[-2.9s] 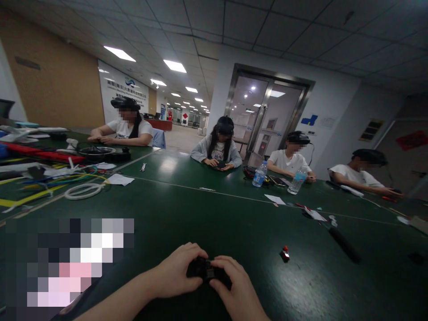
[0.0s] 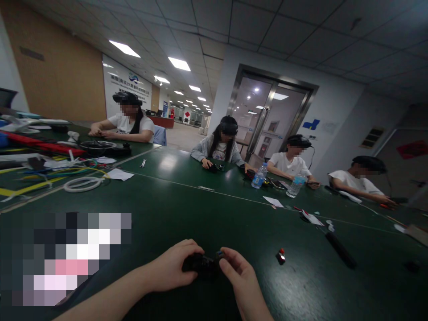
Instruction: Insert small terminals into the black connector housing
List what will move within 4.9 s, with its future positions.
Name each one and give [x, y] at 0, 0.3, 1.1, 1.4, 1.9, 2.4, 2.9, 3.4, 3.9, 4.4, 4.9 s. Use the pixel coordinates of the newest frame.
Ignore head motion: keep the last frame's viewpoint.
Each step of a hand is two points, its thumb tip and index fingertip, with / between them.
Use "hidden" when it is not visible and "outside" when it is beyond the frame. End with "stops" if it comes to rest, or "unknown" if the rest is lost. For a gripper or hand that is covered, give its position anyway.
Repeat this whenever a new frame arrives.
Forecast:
small metal terminal: [219, 256] [232, 248] [236, 243] stops
left hand: [194, 276]/[205, 261] [193, 275]/[204, 261] [194, 275]/[206, 258] [193, 276]/[206, 259] [194, 275]/[206, 257] [192, 276]/[205, 259] [192, 275]/[206, 257] stops
right hand: [221, 259]/[221, 250] [235, 249]/[233, 244] [242, 246]/[236, 241] [241, 246]/[235, 241] [241, 246]/[235, 242] [241, 246]/[235, 242] [241, 245]/[235, 242] [240, 244]/[235, 243] [241, 244]/[236, 242] stops

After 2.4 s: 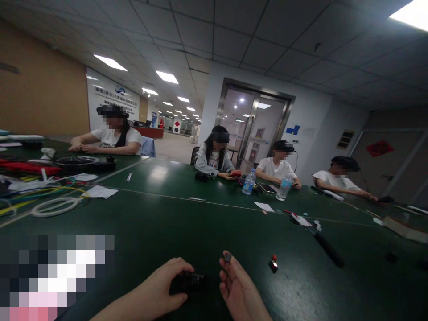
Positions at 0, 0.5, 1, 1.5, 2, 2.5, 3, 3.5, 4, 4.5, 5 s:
small metal terminal: [227, 257] [227, 257] [227, 257] [228, 257] [228, 256] [229, 256] [231, 257] [237, 254] [234, 259] stops
right hand: [232, 257]/[227, 254] [232, 257]/[227, 253] [231, 255]/[227, 255] [232, 255]/[228, 254] [235, 254]/[228, 255] [235, 253]/[229, 254] [236, 254]/[231, 254] [239, 253]/[236, 253] [238, 260]/[234, 258] stops

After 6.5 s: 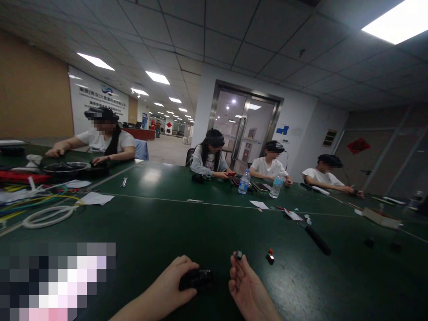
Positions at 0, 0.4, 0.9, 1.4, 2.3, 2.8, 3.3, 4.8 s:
small metal terminal: [239, 256] [238, 254] [238, 253] [203, 275] [204, 282] stops
right hand: [241, 255]/[235, 253] [240, 255]/[237, 253] [241, 254]/[239, 252] [210, 283]/[205, 274] [212, 291]/[208, 263] [209, 292]/[205, 269] [211, 291]/[208, 266] [209, 290]/[201, 280]

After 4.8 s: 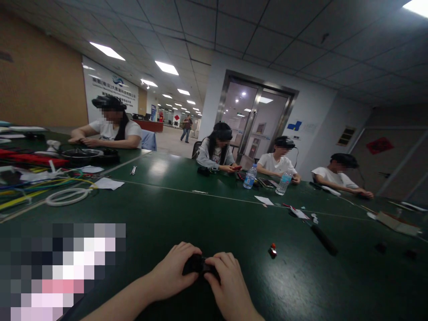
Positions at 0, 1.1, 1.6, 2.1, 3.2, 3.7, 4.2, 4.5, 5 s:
small metal terminal: [207, 267] [229, 248] [231, 247] [233, 246] stops
right hand: [211, 276]/[204, 266] [233, 249]/[229, 243] [236, 248]/[232, 246] [237, 248]/[235, 242] [238, 247]/[237, 243] [238, 247]/[236, 242] [238, 248]/[236, 243] stops

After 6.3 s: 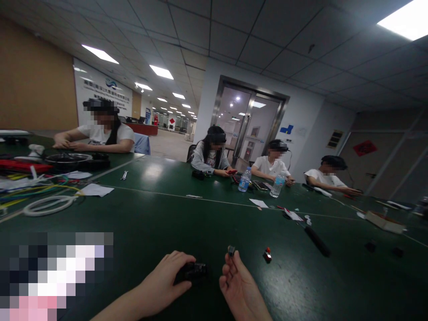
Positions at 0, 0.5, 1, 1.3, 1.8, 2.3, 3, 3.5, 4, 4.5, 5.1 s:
small metal terminal: [231, 251] [228, 251] [231, 251] [232, 251] [237, 250] [227, 255] [198, 271] [198, 275] [197, 275] [199, 279] [199, 279]
right hand: [235, 250]/[231, 251] [231, 253]/[229, 251] [233, 252]/[230, 251] [233, 253]/[232, 250] [237, 252]/[236, 248] [228, 255]/[228, 250] [201, 281]/[193, 272] [203, 284]/[197, 265] [201, 286]/[195, 271] [202, 291]/[198, 266] [202, 293]/[197, 268]

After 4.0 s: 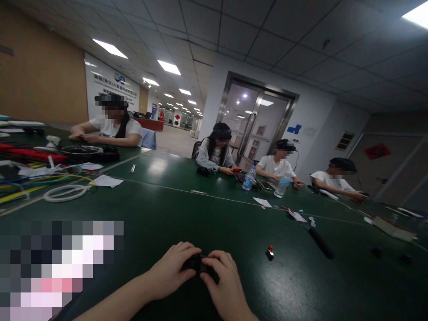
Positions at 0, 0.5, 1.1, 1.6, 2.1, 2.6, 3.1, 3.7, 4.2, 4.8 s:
small metal terminal: [202, 267] [203, 270] [203, 270] [202, 269] hidden hidden hidden hidden hidden [215, 235]
right hand: [205, 276]/[200, 263] [206, 281]/[202, 258] [206, 283]/[202, 259] [202, 278]/[199, 269] [200, 277]/[199, 267] [200, 278]/[199, 267] [201, 276]/[197, 268] [204, 275]/[199, 269] [204, 272]/[197, 269] [215, 239]/[215, 233]

